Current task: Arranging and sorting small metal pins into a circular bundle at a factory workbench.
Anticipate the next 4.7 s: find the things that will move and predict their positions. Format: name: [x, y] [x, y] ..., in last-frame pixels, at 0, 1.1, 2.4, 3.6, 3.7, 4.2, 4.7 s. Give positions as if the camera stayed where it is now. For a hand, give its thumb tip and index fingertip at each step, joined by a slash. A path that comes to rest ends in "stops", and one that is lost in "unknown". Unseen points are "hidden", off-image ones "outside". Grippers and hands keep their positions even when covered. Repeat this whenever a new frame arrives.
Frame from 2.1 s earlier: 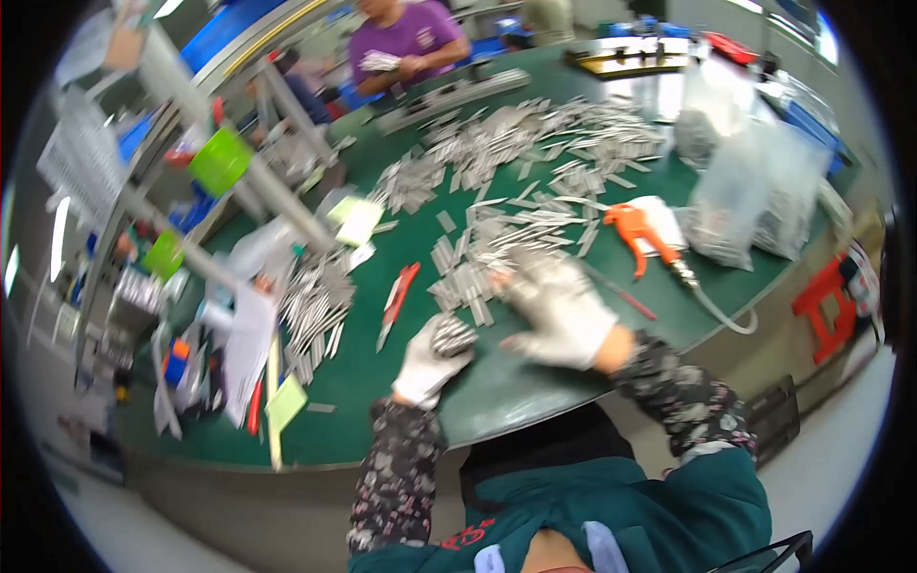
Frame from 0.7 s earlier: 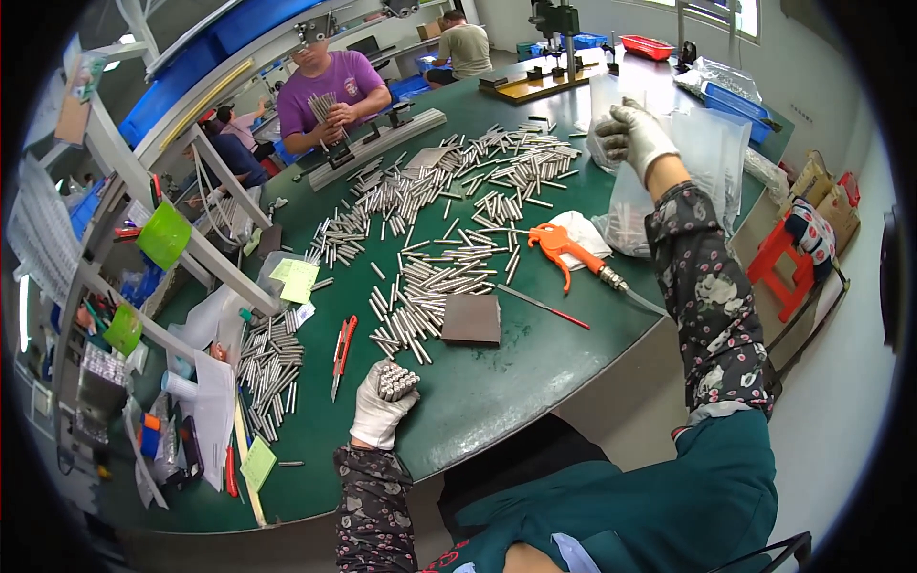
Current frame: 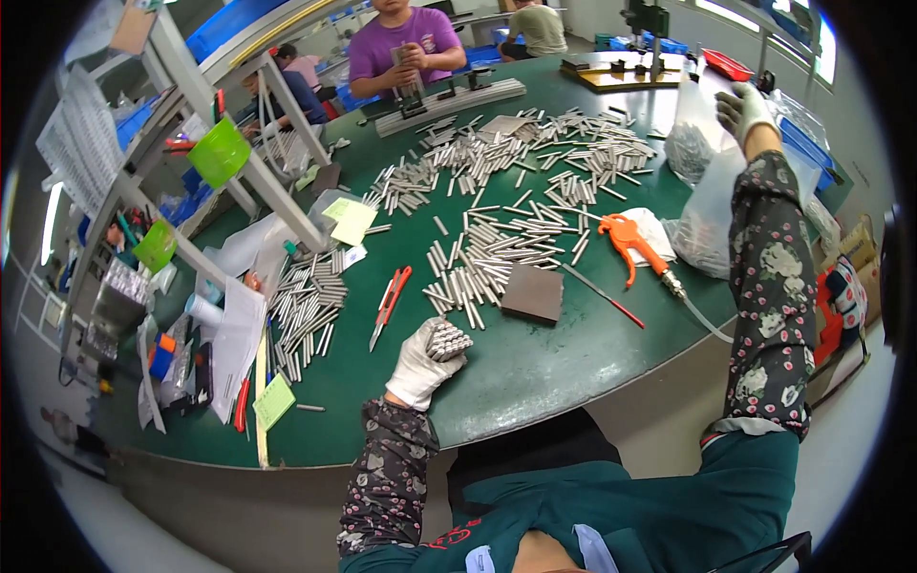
bundle of metal pins: [449, 342] [432, 352] [451, 346] [444, 344] [440, 344] [438, 350] [440, 353]
right hand: [728, 81]/[718, 89] [720, 100]/[712, 105] [527, 330]/[521, 275] [493, 340]/[487, 295] [470, 360]/[461, 315] [450, 362]/[446, 332] [453, 362]/[448, 334]

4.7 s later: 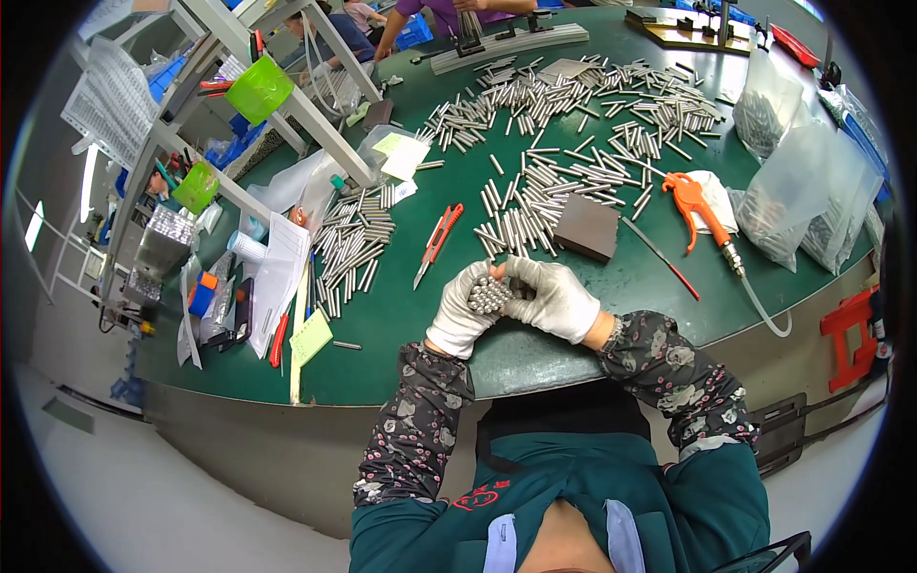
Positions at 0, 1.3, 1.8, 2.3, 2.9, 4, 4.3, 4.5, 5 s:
brown square sanding block: [587, 228] [587, 228] [587, 228] [577, 224] [503, 265] [539, 228] [552, 243] [552, 245] [553, 251]
left hand: [508, 308]/[497, 270] [513, 309]/[503, 268] [516, 313]/[501, 265] [506, 306]/[490, 261] [509, 295]/[491, 251] [509, 307]/[495, 268] stops
right hand: [501, 306]/[499, 275] [505, 277]/[503, 268] [517, 274]/[517, 266] [561, 246]/[570, 184] [503, 293]/[501, 231] [532, 256]/[533, 205] [544, 261]/[544, 214] [529, 264]/[523, 240] [665, 256]/[675, 250]

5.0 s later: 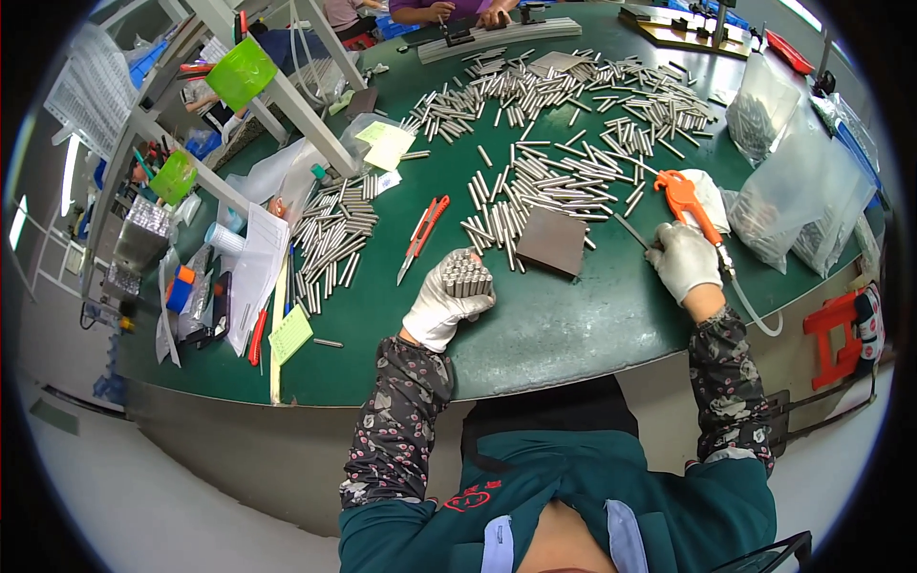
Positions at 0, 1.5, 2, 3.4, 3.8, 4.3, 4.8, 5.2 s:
thin metal file with red handle: [645, 245] [480, 228] [482, 228] [481, 242] [478, 245] [500, 229] [481, 251] [524, 199]
left hand: [492, 306]/[480, 263] [478, 322]/[477, 280] [479, 320]/[479, 277] [483, 315]/[486, 267] [483, 316]/[487, 257] stops
right hand: [653, 253]/[664, 248] [500, 231]/[514, 223] [497, 234]/[515, 231] [489, 245]/[502, 239] [486, 246]/[500, 240] [501, 236]/[512, 231] [490, 246]/[503, 240] [529, 201]/[548, 202]

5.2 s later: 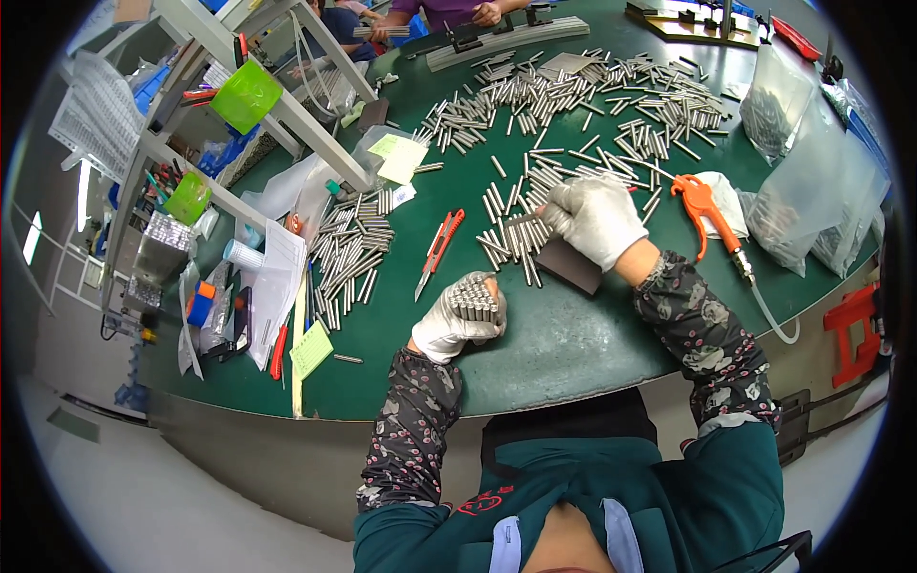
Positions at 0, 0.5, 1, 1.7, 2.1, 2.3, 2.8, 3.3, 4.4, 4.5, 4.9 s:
bundle of metal pins: [474, 301] [476, 301] [478, 308] [478, 309] [477, 306] [475, 307] [481, 305] [503, 307] [502, 308] [501, 309] [494, 314]
brown square sanding block: [572, 262] [572, 262] [572, 262] [572, 262] [572, 262] [572, 262] [572, 262] [598, 245] [606, 248] stops
thin metal file with red handle: [534, 216] [584, 228] [500, 282] [502, 281] [506, 276] [524, 252] [654, 211] [679, 234] stops
left hand: [496, 338]/[496, 286] [496, 338]/[497, 276] [499, 344]/[501, 295] [499, 343]/[496, 302] [500, 345]/[500, 299] [499, 344]/[495, 303] [501, 340]/[503, 282] [517, 338]/[513, 284] [518, 337]/[516, 290] stops
right hand: [541, 214]/[561, 214] [589, 229]/[600, 226] [509, 280]/[519, 268] [513, 277]/[524, 268] [520, 274]/[533, 263] [538, 250]/[555, 243] [673, 221]/[664, 207] [598, 269]/[610, 218] [528, 298]/[525, 284] [513, 302]/[509, 289] [502, 300]/[496, 289]

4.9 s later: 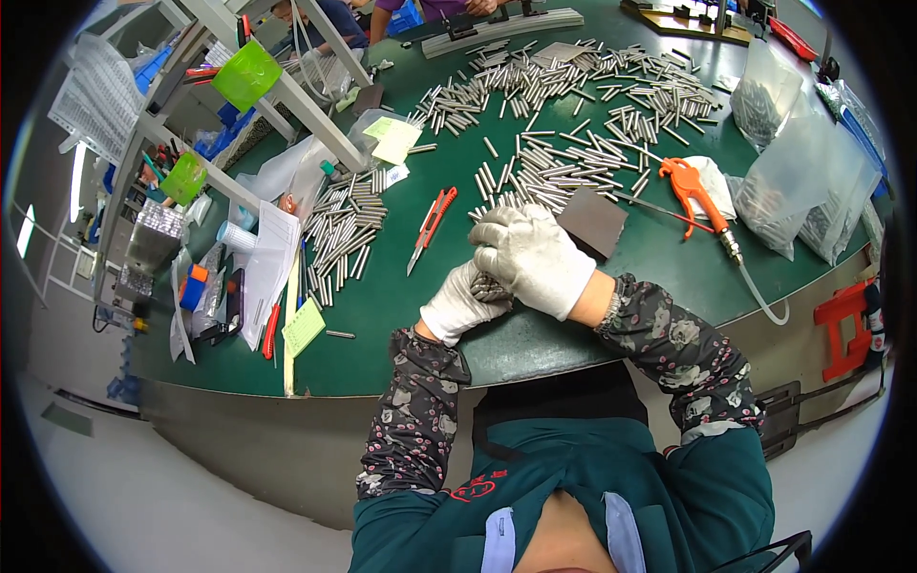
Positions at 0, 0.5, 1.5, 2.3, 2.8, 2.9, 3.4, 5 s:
bundle of metal pins: [487, 288] [493, 283] hidden [483, 284] hidden hidden hidden [476, 304]
brown square sanding block: [592, 222] [592, 222] [502, 281] [564, 254] [594, 241] stops
left hand: [507, 312]/[511, 272] [508, 313]/[510, 261] [510, 311]/[516, 260] [497, 315]/[493, 263] unknown
right hand: [495, 272]/[489, 262] [508, 262]/[502, 238] [535, 292]/[496, 249] [554, 286]/[551, 223] [444, 313]/[443, 232] [432, 306]/[433, 227] [441, 313]/[445, 261] [450, 240]/[458, 251]

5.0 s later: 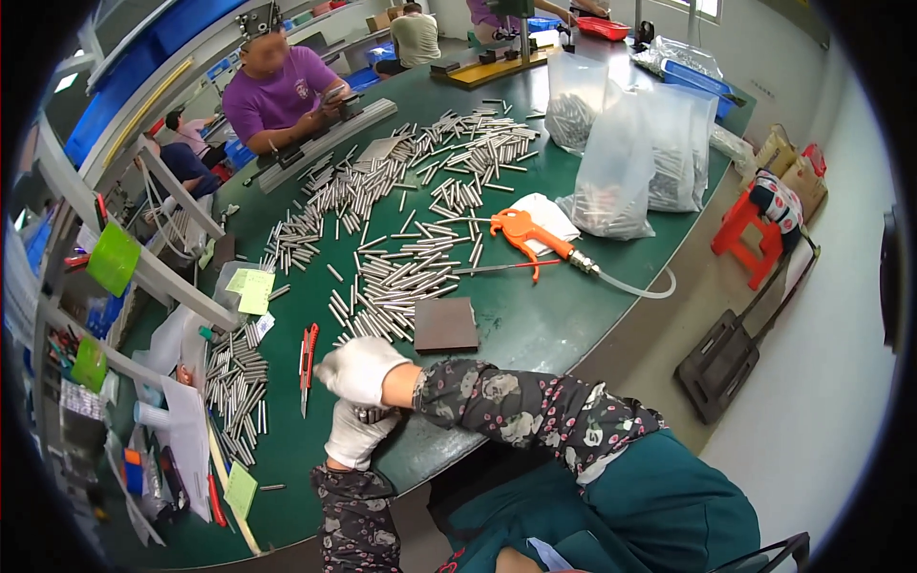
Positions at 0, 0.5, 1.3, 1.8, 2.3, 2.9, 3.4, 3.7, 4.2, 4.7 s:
bundle of metal pins: [372, 414] [384, 394] [382, 388] [383, 393] [383, 397] [382, 396] [380, 393] [386, 393] stops
brown square sanding block: [446, 324] [446, 324] [402, 314] [436, 326] [453, 323] stops
left hand: [402, 419]/[381, 380] [408, 410]/[389, 368] [402, 408]/[385, 366] [407, 412]/[381, 370] [405, 411]/[381, 371] [404, 409]/[382, 372] [403, 409]/[378, 368] [416, 411]/[383, 370] [425, 405]/[390, 371] [422, 396]/[359, 348]
right hand: [323, 368]/[336, 374] [342, 324]/[354, 328] [407, 366]/[376, 327] [446, 349]/[427, 316] [428, 386]/[408, 364] [412, 400]/[389, 381] [412, 400]/[386, 377] [402, 406]/[386, 379] [410, 403]/[395, 378] [408, 399]/[393, 375]

